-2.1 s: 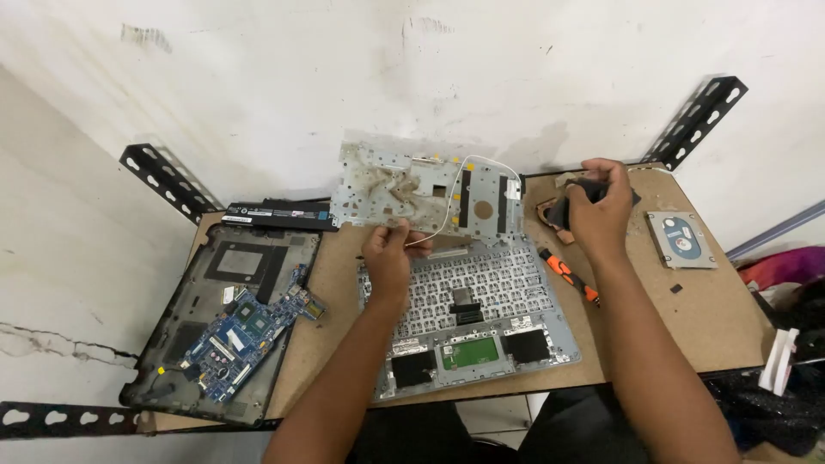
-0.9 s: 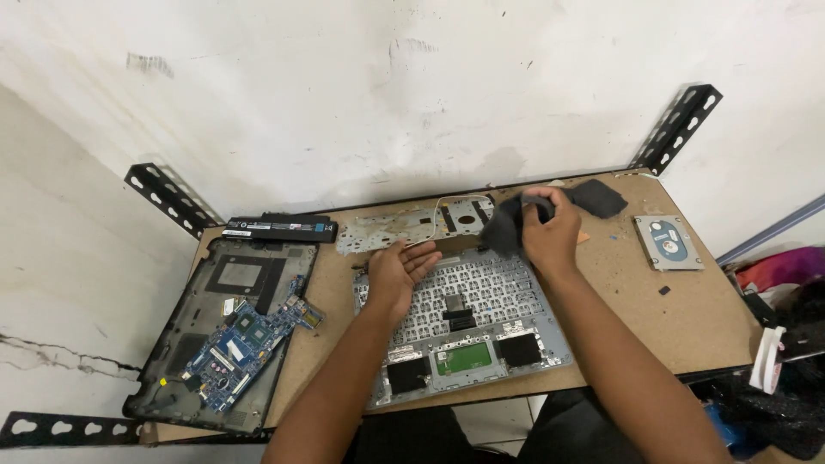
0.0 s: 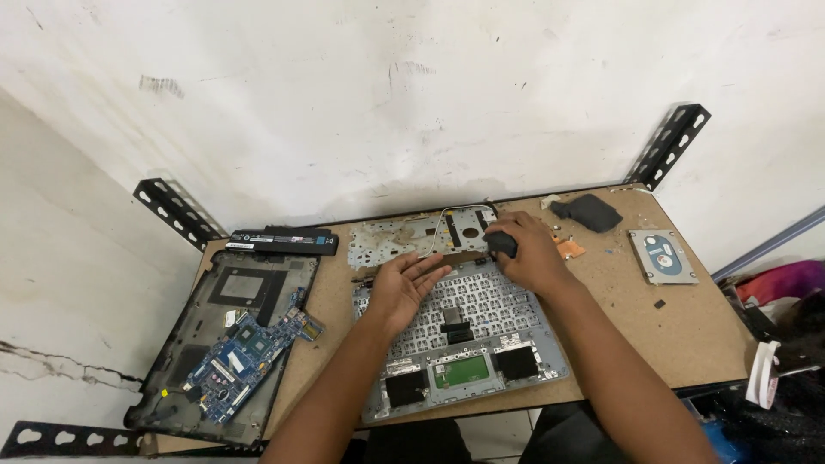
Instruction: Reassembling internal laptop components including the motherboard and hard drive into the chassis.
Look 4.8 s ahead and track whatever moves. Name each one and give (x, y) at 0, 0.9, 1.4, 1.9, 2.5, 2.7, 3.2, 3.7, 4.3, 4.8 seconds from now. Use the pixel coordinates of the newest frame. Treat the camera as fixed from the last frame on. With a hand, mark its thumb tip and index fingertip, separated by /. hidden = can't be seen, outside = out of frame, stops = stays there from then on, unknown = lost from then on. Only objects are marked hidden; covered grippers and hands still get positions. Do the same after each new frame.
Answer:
dark cleaning cloth: (501, 244) (503, 243) (506, 235) (484, 223) (419, 218) (418, 215) (427, 215) (426, 218) (441, 213) (441, 215)
thin white wire: (441, 217) (444, 210) (440, 209) (435, 200) (448, 187) (447, 188) hidden hidden (406, 218) (410, 222)
left hand: (416, 252)/(424, 256) (421, 271)/(420, 269) (416, 255)/(424, 254) (421, 248)/(422, 239) (403, 225)/(390, 222) (405, 226)/(391, 222) (410, 227)/(408, 218) (407, 224)/(403, 219) (386, 221)/(383, 220) (417, 231)/(420, 224)
right hand: (497, 253)/(485, 230) (502, 246)/(485, 226) (494, 236)/(488, 217) (489, 212)/(476, 208) (407, 230)/(406, 209) (411, 234)/(406, 213) (417, 229)/(408, 219) (420, 232)/(416, 222) (442, 222)/(432, 215) (443, 223)/(433, 221)

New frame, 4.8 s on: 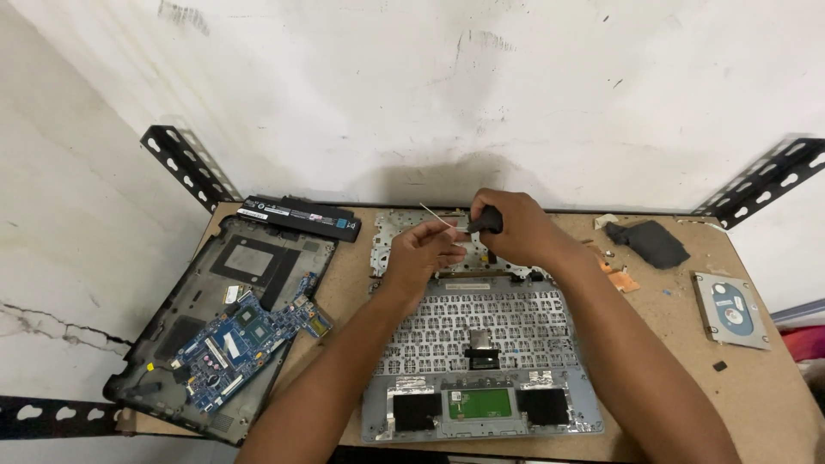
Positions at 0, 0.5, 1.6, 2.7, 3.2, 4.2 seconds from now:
dark cleaning cloth: (486, 220) (502, 213) (538, 189) (470, 267) (469, 258) (536, 261)
thin white wire: (451, 226) (466, 225) (469, 211) (466, 218) stops
left hand: (454, 233)/(456, 225) (444, 228)/(446, 234) (423, 216)/(424, 216) (427, 243)/(422, 244) (401, 249)/(411, 234) (410, 278)/(423, 281)
right hand: (487, 230)/(475, 226) (504, 228)/(492, 216) (536, 204)/(521, 181) (477, 281)/(466, 273) (474, 276)/(459, 265) (536, 273)/(521, 252)

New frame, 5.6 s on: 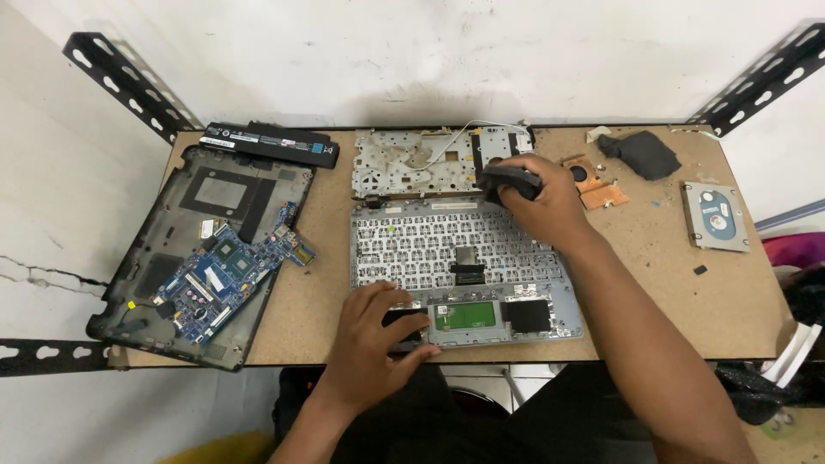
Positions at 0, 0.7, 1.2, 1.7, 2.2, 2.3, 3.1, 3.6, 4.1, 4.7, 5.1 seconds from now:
dark cleaning cloth: (512, 182) (513, 176) (512, 175) (510, 178) (511, 179) (511, 178) (520, 170) (540, 155) (527, 157) (538, 157) (542, 150)
left hand: (438, 349)/(426, 322) (476, 373)/(474, 338) (465, 365)/(454, 332) (455, 350)/(443, 329) (454, 352)/(442, 331) (453, 352)/(445, 327) (441, 355)/(429, 342) (440, 356)/(426, 341) (437, 358)/(421, 346) stops
right hand: (506, 185)/(492, 170) (509, 183)/(498, 168) (509, 184)/(498, 168) (508, 185)/(496, 171) (508, 185)/(496, 171) (507, 185)/(496, 171) (515, 179)/(505, 162) (532, 160)/(532, 142) (521, 166)/(526, 140) (537, 162)/(542, 141) (538, 153)/(542, 145)

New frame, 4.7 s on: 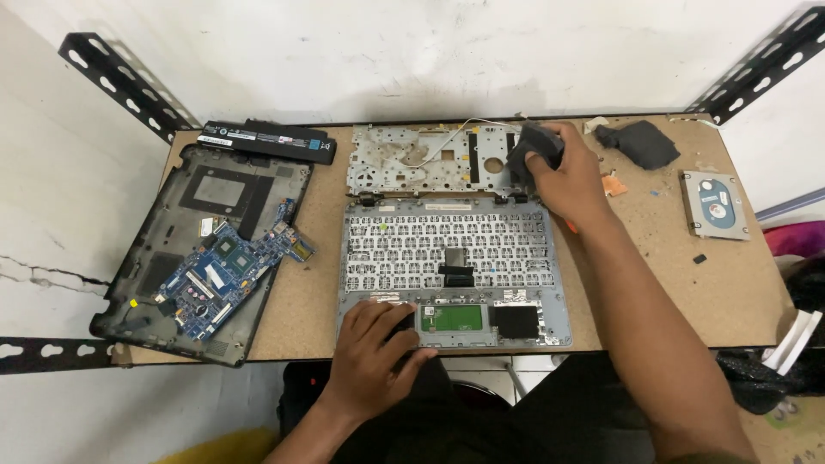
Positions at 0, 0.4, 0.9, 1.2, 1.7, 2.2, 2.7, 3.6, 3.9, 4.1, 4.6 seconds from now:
dark cleaning cloth: (535, 150) (538, 142) (524, 174) (511, 190) (504, 177) (505, 183) (520, 180) (556, 171) (574, 160) stops
laptop hard drive: (715, 205) (715, 205) (715, 205) (715, 205) (715, 205) (715, 205) (715, 205) (715, 205) (716, 203) (714, 203) (683, 174)
left hand: (435, 350)/(416, 343) (435, 352)/(416, 343) (438, 352)/(417, 342) (437, 353)/(417, 341) (436, 351)/(417, 339) (437, 351)/(418, 339) (438, 351)/(418, 339) (439, 348)/(426, 332) (420, 341)/(405, 325) (408, 318)/(394, 308) (466, 239)/(460, 224)
right hand: (533, 154)/(537, 133) (534, 145)/(538, 137) (521, 177)/(515, 171) (505, 202)/(492, 192) (498, 185)/(495, 172) (500, 192)/(495, 186) (520, 188)/(512, 184) (558, 198)/(562, 160) (703, 197)/(732, 178) (674, 213)/(735, 189) (654, 195)/(727, 152)

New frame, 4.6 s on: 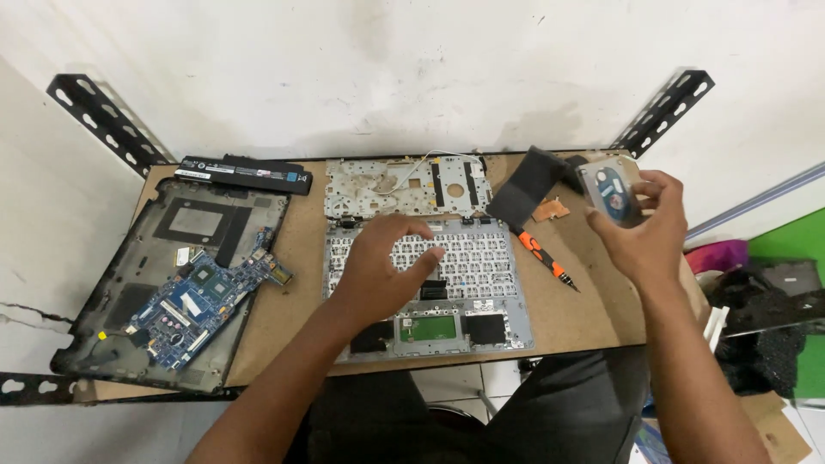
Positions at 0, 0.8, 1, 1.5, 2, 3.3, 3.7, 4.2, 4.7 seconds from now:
dark cleaning cloth: (526, 188) (526, 188) (531, 185) (514, 198) (513, 196) (448, 156) (411, 144) (410, 146) (419, 146)
laptop hard drive: (611, 193) (410, 157) (385, 150) (379, 146) (384, 149) (394, 154) (387, 154) (393, 156) (387, 152)
left hand: (440, 250)/(434, 239) (385, 169)/(389, 159) (362, 165)/(366, 151) (358, 158)/(362, 149) (361, 163)/(366, 154) (378, 178)/(368, 159) (377, 175)/(366, 162) (384, 177)/(371, 162) (377, 176)/(369, 156)
right hand: (591, 212)/(643, 176) (506, 159)/(535, 125) (542, 171)/(590, 138) (495, 226)/(507, 192) (510, 226)/(501, 195) (443, 161)/(444, 134) (411, 145)/(407, 124) (409, 150)/(404, 129) (409, 150)/(418, 126)

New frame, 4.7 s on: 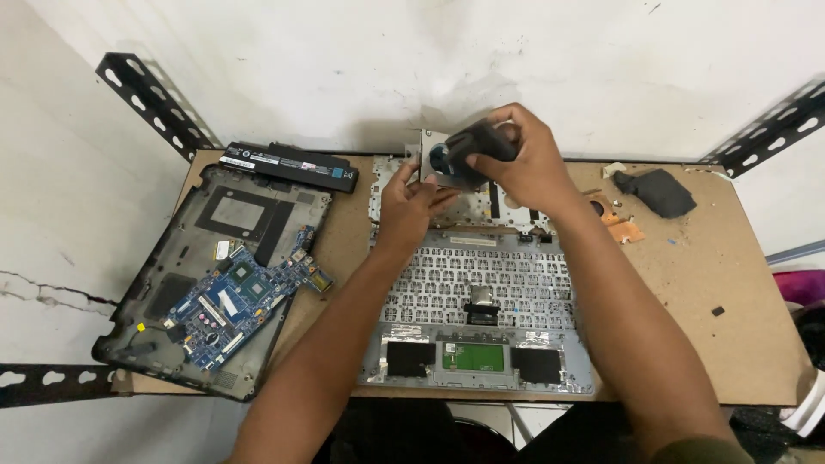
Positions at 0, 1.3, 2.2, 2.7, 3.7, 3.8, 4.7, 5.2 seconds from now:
dark cleaning cloth: (478, 151) (476, 144) (480, 140) (499, 139) (502, 131) (507, 132) (505, 158) (515, 155)
laptop hard drive: (443, 159) (443, 157) (456, 176) (450, 173) (451, 169) (450, 167) (456, 169) (461, 167)
left hand: (429, 182)/(420, 158) (450, 183)/(427, 151) (451, 199)/(449, 164) (446, 193)/(442, 160) (448, 191)/(442, 157) (449, 190)/(442, 157) (445, 180)/(441, 156) (445, 185)/(445, 170)
right hand: (470, 157)/(482, 130) (477, 141)/(478, 143) (481, 145)/(480, 131) (497, 155)/(496, 139) (505, 142)/(515, 146) (512, 143)/(520, 148) (482, 177)/(472, 165) (487, 180)/(480, 169)

